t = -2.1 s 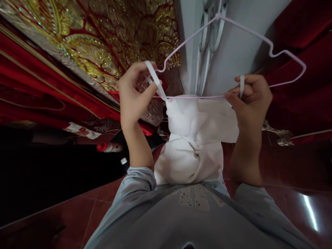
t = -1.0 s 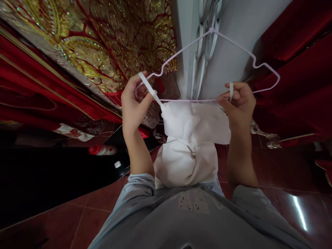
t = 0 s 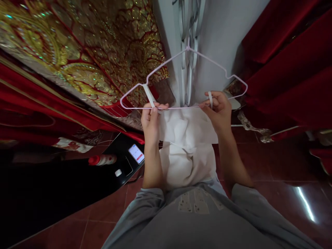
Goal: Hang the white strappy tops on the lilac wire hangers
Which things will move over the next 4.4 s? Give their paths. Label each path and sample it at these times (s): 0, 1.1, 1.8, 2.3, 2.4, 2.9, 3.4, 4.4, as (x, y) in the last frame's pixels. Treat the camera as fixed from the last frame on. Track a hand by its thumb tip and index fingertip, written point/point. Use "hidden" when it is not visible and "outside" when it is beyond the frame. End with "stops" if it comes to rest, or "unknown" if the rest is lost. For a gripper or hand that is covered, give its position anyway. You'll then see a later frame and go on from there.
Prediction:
lilac wire hanger: (186, 82) (185, 80) (196, 78) (198, 78) (198, 78) (196, 78) (192, 77) (192, 78)
white strappy top: (188, 145) (183, 136) (184, 136) (185, 139) (185, 137) (184, 138) (186, 136) (191, 135)
left hand: (155, 106)/(157, 106) (154, 102)/(157, 104) (161, 106)/(164, 108) (155, 114)/(158, 114) (141, 108)/(146, 103) (143, 109)/(146, 104) (157, 105)/(158, 107) (154, 105)/(157, 107)
right hand: (199, 105)/(205, 96) (210, 86)/(217, 74) (208, 117)/(205, 119) (203, 110)/(200, 117) (205, 109)/(200, 117) (201, 108)/(198, 116) (230, 103)/(232, 103) (276, 74)/(276, 59)

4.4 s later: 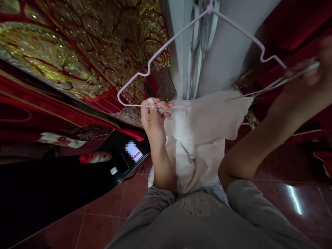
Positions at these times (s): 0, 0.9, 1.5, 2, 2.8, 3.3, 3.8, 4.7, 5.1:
lilac wire hanger: (206, 65) (210, 66) (216, 65) (218, 65) (210, 61) (210, 64) stops
white strappy top: (198, 141) (194, 146) (194, 144) (191, 144) (194, 143) (199, 144) (197, 142) (192, 144) (188, 144)
left hand: (152, 101)/(157, 103) (141, 107)/(139, 99) (156, 99)/(142, 80) (144, 82)/(141, 86) (163, 101)/(160, 102) (161, 100)/(159, 102) (165, 99)/(161, 102) (146, 107)/(150, 105) (107, 115)/(113, 103)
right hand: (322, 64)/outside (234, 100)/(226, 107) (238, 96)/(230, 103) (239, 97)/(230, 102) (276, 106)/(280, 92) (268, 71)/(277, 62) (244, 99)/(234, 112) (226, 104)/(220, 105) (227, 103)/(220, 105)

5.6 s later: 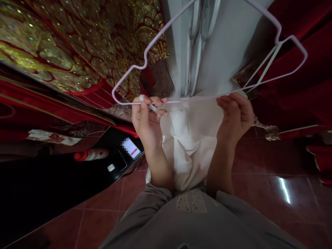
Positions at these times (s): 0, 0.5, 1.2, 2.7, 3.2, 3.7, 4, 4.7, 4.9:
lilac wire hanger: (210, 51) (211, 49) (208, 49) (222, 49) (225, 48) (223, 49) (213, 50) stops
left hand: (144, 98)/(150, 105) (144, 98)/(150, 103) (142, 97)/(148, 103) (120, 104)/(116, 98) (139, 89)/(126, 78) (131, 62)/(134, 72) (131, 81)/(131, 82) (140, 84)/(146, 93) (142, 83)/(148, 92)
right hand: (234, 100)/(231, 97) (242, 91)/(244, 96) outside (253, 80)/(242, 86) (251, 80)/(241, 87) (246, 81)/(236, 87) (237, 83)/(229, 89) (278, 95)/(285, 87) (284, 93)/(294, 89)

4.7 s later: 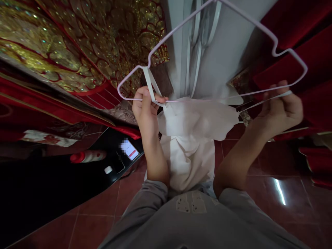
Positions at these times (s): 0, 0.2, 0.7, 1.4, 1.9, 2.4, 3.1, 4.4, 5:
lilac wire hanger: (214, 57) (215, 56) (209, 57) (206, 59) (217, 58) (211, 60) (212, 59) (212, 56) (212, 56)
left hand: (143, 86)/(149, 95) (146, 86)/(151, 94) (142, 84)/(146, 94) (144, 85)/(147, 94) (153, 96)/(155, 103) (148, 91)/(153, 89) (151, 97)/(155, 105) (152, 97)/(155, 103) (153, 93)/(156, 102)
right hand: (271, 100)/(277, 92) (277, 98)/(285, 94) (273, 80)/(286, 74) (252, 97)/(254, 101) (217, 105)/(213, 105) (209, 104)/(210, 105) (209, 103)/(208, 103) (296, 74)/(314, 55) (228, 91)/(229, 90)

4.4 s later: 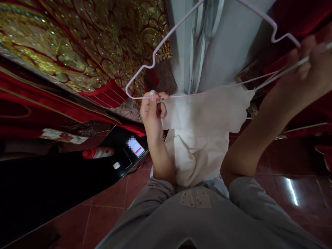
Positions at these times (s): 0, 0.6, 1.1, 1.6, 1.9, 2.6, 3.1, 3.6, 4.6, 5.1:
lilac wire hanger: (216, 48) (216, 48) (223, 45) (219, 50) (219, 48) (219, 49) (213, 47) (212, 50) (226, 46) (220, 51)
white strappy top: (200, 134) (194, 137) (191, 136) (192, 137) (192, 137) (194, 136) (197, 135) (196, 136) (194, 136) (194, 139)
left hand: (154, 94)/(158, 100) (156, 90)/(159, 99) (137, 96)/(134, 92) (146, 87)/(133, 75) (155, 73)/(152, 74) (151, 86)/(155, 90) (148, 84)/(151, 90) (150, 86)/(153, 92) (160, 91)/(161, 95) (160, 116)/(148, 103)
right hand: (313, 63)/outside (234, 85)/(235, 84) (226, 84)/(225, 86) (226, 85)/(223, 89) (226, 86)/(224, 90) (248, 85)/(242, 83) (297, 61)/(302, 54) (263, 51)/(259, 47) (219, 88)/(211, 94) (215, 92)/(211, 97)

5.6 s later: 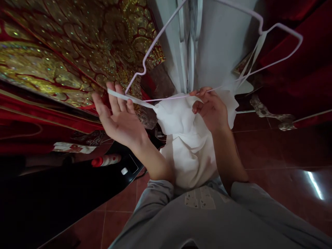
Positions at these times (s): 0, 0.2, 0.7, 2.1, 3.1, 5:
lilac wire hanger: (206, 50) (203, 50) (200, 50) (200, 47) (205, 49) (199, 52)
white strappy top: (190, 138) (191, 138) (197, 137) (199, 135) (189, 139) (196, 136)
left hand: (98, 106)/(99, 94) (132, 104)/(131, 97) (161, 96)/(161, 101) (162, 99)/(160, 101) (124, 108)/(96, 104) (147, 93)/(154, 99)
right hand: (204, 94)/(202, 98) (205, 94)/(203, 98) (252, 89)/(257, 85) (296, 73)/(305, 55) (223, 80)/(224, 78) (294, 43)/(280, 41)

